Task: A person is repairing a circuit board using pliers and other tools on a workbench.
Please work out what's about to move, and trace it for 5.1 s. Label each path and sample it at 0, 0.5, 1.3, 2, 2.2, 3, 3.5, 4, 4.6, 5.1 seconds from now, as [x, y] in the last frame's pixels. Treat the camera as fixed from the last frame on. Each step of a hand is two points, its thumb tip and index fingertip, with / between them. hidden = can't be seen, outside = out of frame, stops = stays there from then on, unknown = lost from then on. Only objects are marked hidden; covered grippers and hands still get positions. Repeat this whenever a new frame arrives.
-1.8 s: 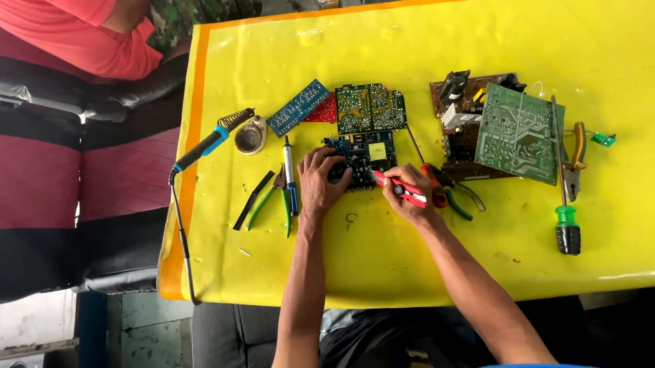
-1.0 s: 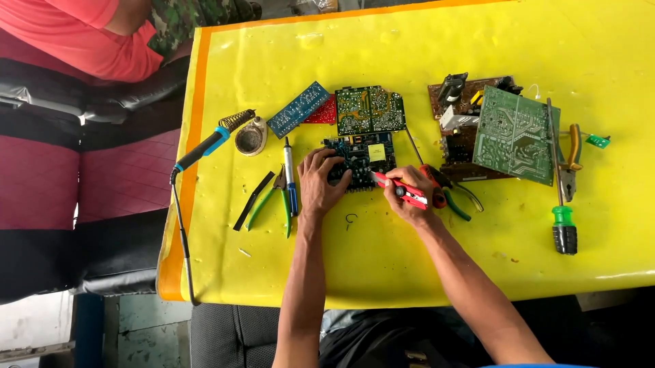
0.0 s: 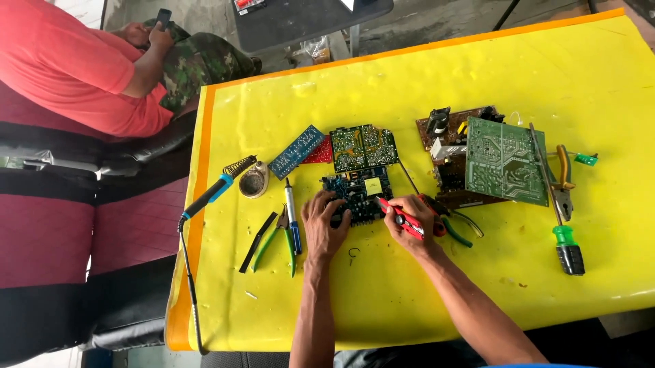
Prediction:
red utility knife: [402, 218] [398, 221] [400, 218] [395, 221] [392, 220] [387, 221] [389, 218] [389, 219] [393, 215] [398, 213]
right hand: [391, 207]/[390, 206] [385, 210]/[385, 210] [389, 209]/[388, 209] [382, 212]/[381, 212] [378, 212]/[378, 210] [373, 216]/[371, 211] [374, 216]/[372, 209] [373, 215]/[371, 208] [380, 210]/[378, 204] [384, 207]/[382, 202]

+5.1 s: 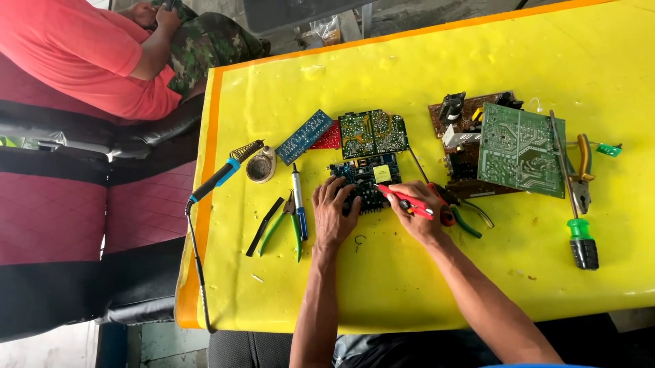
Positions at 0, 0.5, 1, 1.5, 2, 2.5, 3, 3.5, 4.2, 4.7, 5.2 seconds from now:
red utility knife: [406, 201] [407, 206] [405, 209] [408, 205] [406, 206] [398, 199] [382, 200] [376, 194] [373, 192] stops
left hand: [360, 199]/[355, 187] [354, 195]/[352, 188] [356, 195]/[352, 195] [359, 197]/[356, 196] [361, 199]/[359, 193] [355, 195]/[352, 188] [346, 189]/[341, 182] [344, 190]/[341, 186] [344, 190]/[341, 185] [346, 188]/[338, 174] [344, 183]/[336, 170]
right hand: [392, 195]/[390, 189] [395, 196]/[394, 194] [391, 200]/[389, 198] [396, 196]/[394, 194] [394, 197]/[393, 195] [385, 193]/[384, 188] [368, 194]/[364, 188] [360, 189]/[358, 181] [360, 188]/[356, 181] [358, 189]/[356, 180] [360, 183]/[359, 174]

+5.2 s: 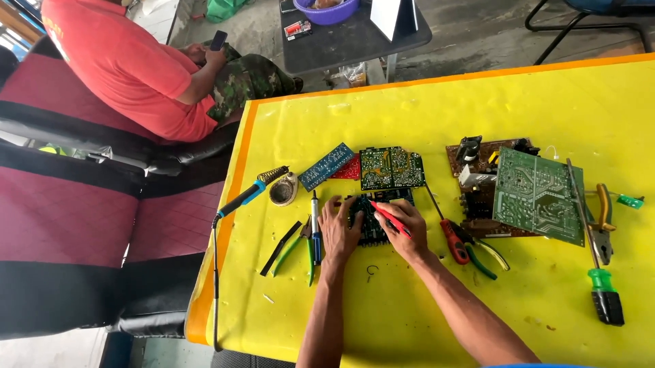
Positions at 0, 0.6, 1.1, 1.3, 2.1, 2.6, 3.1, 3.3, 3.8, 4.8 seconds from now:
red utility knife: [391, 219] [398, 215] [403, 214] [410, 217] [417, 216] [413, 216] [422, 226] [417, 228] stops
left hand: [361, 212]/[354, 199] [363, 213]/[358, 202] [362, 213]/[357, 203] [362, 214]/[357, 206] [363, 214]/[361, 207] [371, 222]/[369, 215] stops
right hand: [377, 213]/[376, 204] [385, 209]/[387, 201] [391, 209]/[393, 201] [397, 209]/[398, 202] [405, 207]/[406, 201] [399, 209]/[400, 203] [407, 216]/[408, 211] [404, 219]/[403, 214] stops

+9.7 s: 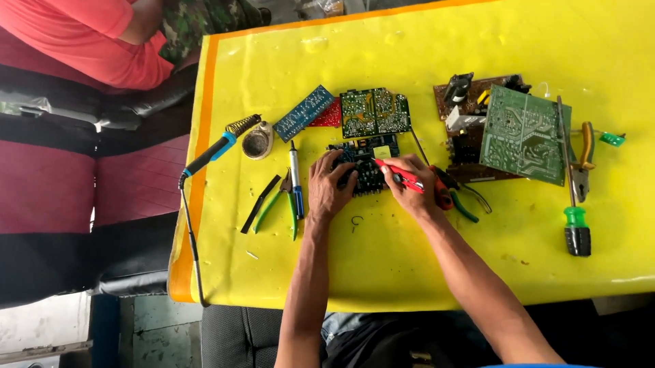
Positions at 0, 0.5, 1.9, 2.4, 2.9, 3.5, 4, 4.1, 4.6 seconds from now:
red utility knife: [400, 175] [409, 189] stops
right hand: [385, 168]/[385, 163] [394, 180]/[395, 176] [392, 180]/[392, 175] [393, 178]/[393, 173] [394, 177]/[394, 171] [396, 179]/[395, 176] stops

